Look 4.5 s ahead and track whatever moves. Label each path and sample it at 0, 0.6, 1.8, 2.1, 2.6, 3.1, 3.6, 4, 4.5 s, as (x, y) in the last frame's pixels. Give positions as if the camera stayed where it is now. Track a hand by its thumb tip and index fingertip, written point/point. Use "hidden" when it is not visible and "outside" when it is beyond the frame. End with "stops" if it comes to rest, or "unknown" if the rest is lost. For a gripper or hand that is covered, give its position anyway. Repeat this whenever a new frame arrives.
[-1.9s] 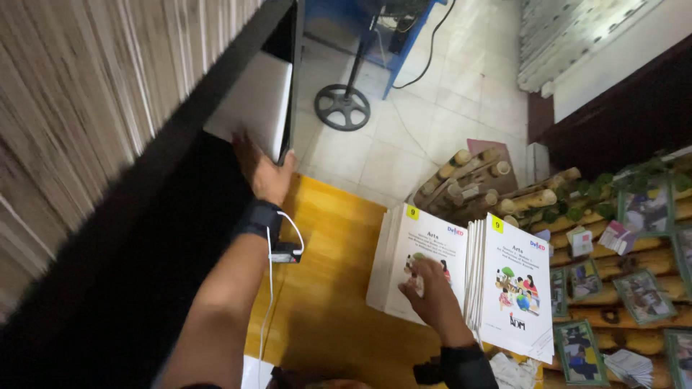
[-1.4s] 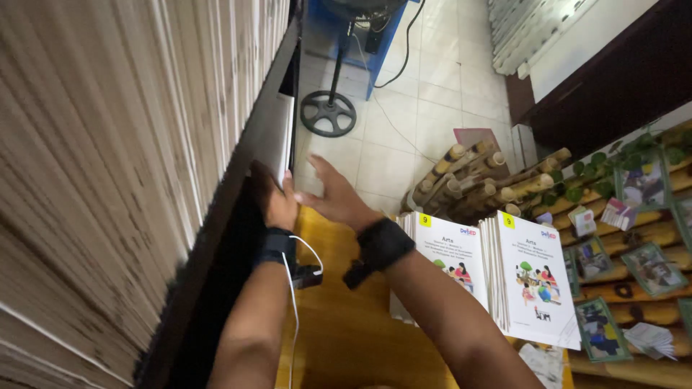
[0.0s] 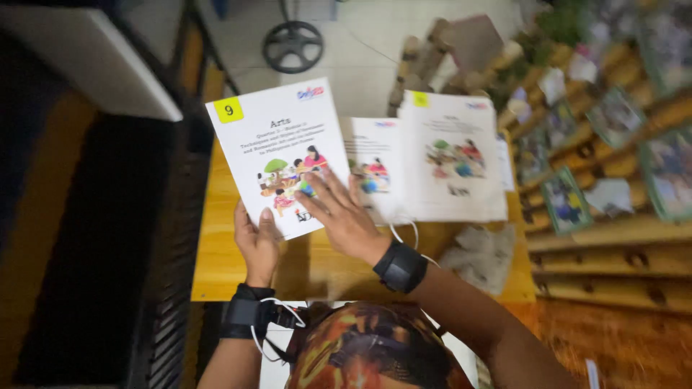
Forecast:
white Arts 9 booklet: (281, 157) (351, 169) (367, 167) (369, 174) stops
white Arts 9 booklet: (103, 62) (103, 62) (103, 62) (103, 62) (103, 62) (110, 73) (114, 83) (132, 110) (298, 156)
left hand: (267, 211)/(256, 192) (322, 196)/(306, 180) (339, 200)/(320, 173) (333, 205)/(309, 179) (200, 123)/(155, 112) (176, 102)/(145, 109) (173, 131)/(157, 121) (183, 193)/(173, 183) (274, 213)/(260, 197)
right hand: (332, 217)/(298, 193) (364, 224)/(355, 200) (363, 216)/(367, 205) (364, 214)/(369, 214) (313, 194)/(320, 178) (172, 146)/(179, 97) (164, 155)/(169, 96) (208, 200)/(166, 152) (336, 228)/(308, 195)

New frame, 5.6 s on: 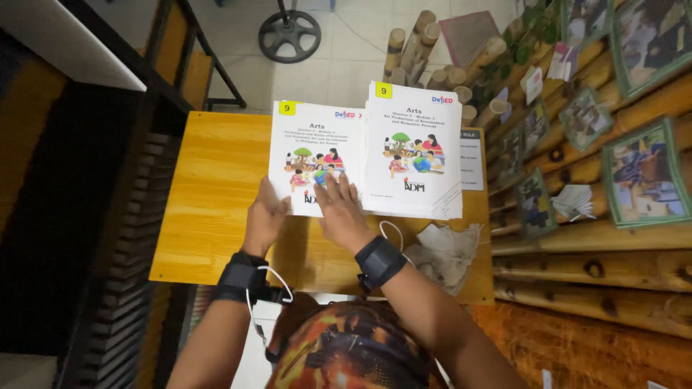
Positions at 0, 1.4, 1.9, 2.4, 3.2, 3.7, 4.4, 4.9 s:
white Arts 9 booklet: (76, 49) (76, 49) (76, 49) (86, 40) (9, 74) (156, 135) (187, 159) (277, 203)
crumpled white cloth: (446, 254) (446, 254) (446, 254) (446, 254) (446, 254) (446, 254) (432, 243) (300, 198)
left hand: (286, 201)/(265, 177) (153, 90)/(99, 83) (158, 61)/(159, 72) (158, 68)/(166, 66) (154, 94)/(154, 91) (180, 173)/(182, 151) (214, 218)/(229, 173) (276, 256)/(299, 196)
right hand: (323, 222)/(317, 186) (315, 215)/(335, 202) (310, 208)/(326, 197) (135, 125)/(124, 71) (60, 96)/(59, 82) (309, 195)/(306, 174) (417, 262)/(418, 244) (309, 257)/(278, 237)

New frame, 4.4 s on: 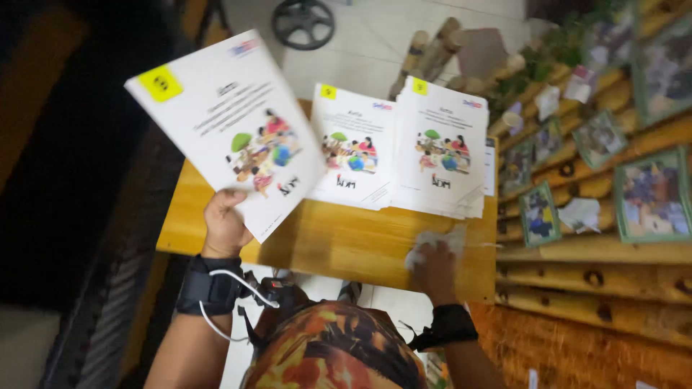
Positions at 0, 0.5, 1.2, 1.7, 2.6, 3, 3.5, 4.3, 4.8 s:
white Arts 9 booklet: (230, 132) (300, 244) (161, 179) (272, 142) (155, 171) (258, 147) (245, 124) (140, 160) (177, 125)
crumpled white cloth: (435, 249) (340, 187) (392, 156) (374, 191) (338, 154) (306, 194) (376, 258) stops
left hand: (238, 198)/(255, 152) (305, 246)/(329, 186) (264, 234)/(319, 172) (269, 216)/(305, 178) (252, 229)/(301, 152) (215, 178)/(260, 170) (207, 142)/(225, 149) (311, 193)/(323, 151) (315, 189)/(326, 154)
right hand: (417, 266)/(420, 248) (333, 250)/(311, 227) (375, 181)/(400, 144) (363, 213)/(402, 179) (305, 171)/(348, 104) (297, 228)/(288, 186) (380, 273)/(368, 228) (308, 217)/(339, 144) (314, 210)/(342, 138)

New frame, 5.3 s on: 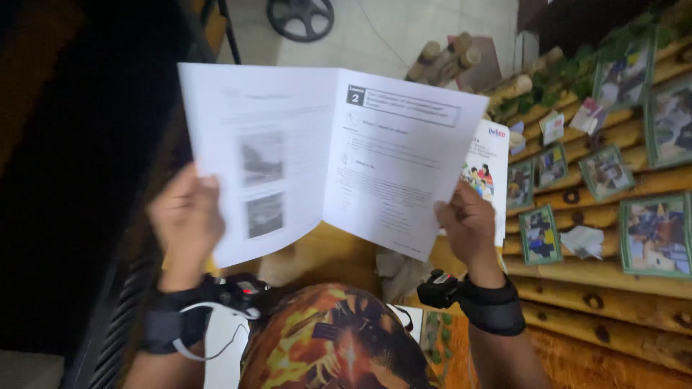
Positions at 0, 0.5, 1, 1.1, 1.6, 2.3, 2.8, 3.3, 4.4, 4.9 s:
white Arts 9 booklet: (330, 151) (335, 163) (341, 162) (340, 161) (349, 177) (175, 153) (81, 19) (111, 20) outside outside
crumpled white cloth: (400, 274) (400, 274) (400, 274) (400, 274) (400, 274) (400, 274) (400, 274) (400, 274) (400, 274) (414, 261)
left hand: (211, 177)/(220, 163) (186, 184)/(186, 159) (193, 182)/(189, 155) (192, 182)/(188, 156) (276, 206)/(281, 191) (158, 178)/(160, 152) (158, 114)/(111, 93) (213, 114)/(153, 68) (228, 117)/(180, 68) (254, 139)/(231, 96)
right hand: (436, 207)/(434, 185) (445, 216)/(444, 190) (442, 215)/(442, 188) (442, 215)/(442, 188) (413, 215)/(415, 204) (295, 108)/(292, 69) (144, 14)/outside (163, 16)/(166, 20) (247, 198)/(248, 189) (391, 267)/(392, 244)

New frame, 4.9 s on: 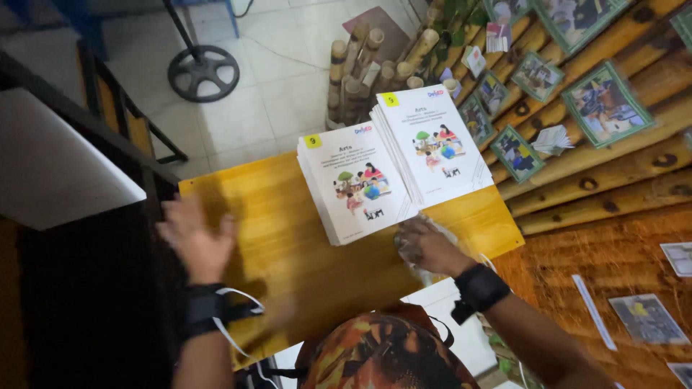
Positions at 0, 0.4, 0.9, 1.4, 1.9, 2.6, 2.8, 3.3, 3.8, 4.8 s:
white Arts 9 booklet: (358, 182) (358, 177) (326, 187) (409, 205) (414, 181) (341, 205) (317, 212) (317, 196) (360, 185) (312, 206)
crumpled white cloth: (422, 246) (417, 247) (428, 199) (421, 190) (444, 170) (385, 244) (346, 247) (345, 282) (381, 266) (441, 155)
left hand: (230, 218)/(189, 195) (360, 206)/(320, 182) (329, 257)/(308, 224) (406, 303)/(399, 222) (395, 270)/(392, 196) (373, 259)/(324, 196) (323, 297)/(313, 206) (307, 265)/(328, 218) (348, 260)/(361, 208) (296, 229)/(299, 217)
right hand: (407, 260)/(397, 240) (419, 263)/(402, 244) (411, 215)/(400, 182) (385, 203)/(380, 157) (420, 178)/(438, 121) (363, 237)/(354, 196) (359, 227)/(345, 172) (362, 293)/(332, 248) (378, 274)/(360, 235) (419, 181)/(431, 132)

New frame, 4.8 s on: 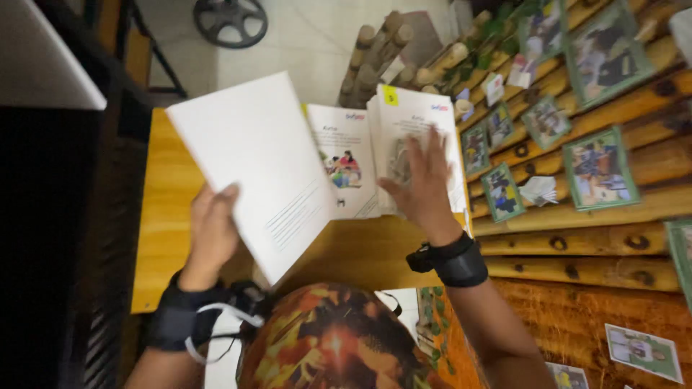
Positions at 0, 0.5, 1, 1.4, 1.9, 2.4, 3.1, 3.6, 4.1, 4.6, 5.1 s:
white Arts 9 booklet: (257, 173) (302, 172) (297, 161) (306, 171) (284, 166) (285, 168) (287, 169) (285, 168) (285, 168) (283, 167) (252, 173)
crumpled white cloth: (408, 164) (398, 176) (398, 176) (398, 176) hidden hidden hidden hidden hidden hidden hidden
left hand: (230, 191)/(240, 180) (306, 223)/(300, 157) (303, 231)/(294, 171) (299, 223)/(297, 173) (137, 199)/(140, 170) (141, 201)/(143, 170) (146, 202)/(147, 171) (148, 201)/(149, 169) (151, 200)/(150, 170) (153, 201)/(151, 172) (147, 230)/(144, 197)
right hand: (381, 185)/(409, 139) (305, 233)/(314, 151) (298, 251)/(290, 175) (313, 242)/(301, 183) (408, 193)/(404, 160) (406, 193)/(404, 159) (405, 194)/(403, 160) (404, 195)/(401, 162) (404, 194)/(402, 161) (402, 197)/(400, 163) (382, 178)/(370, 142)

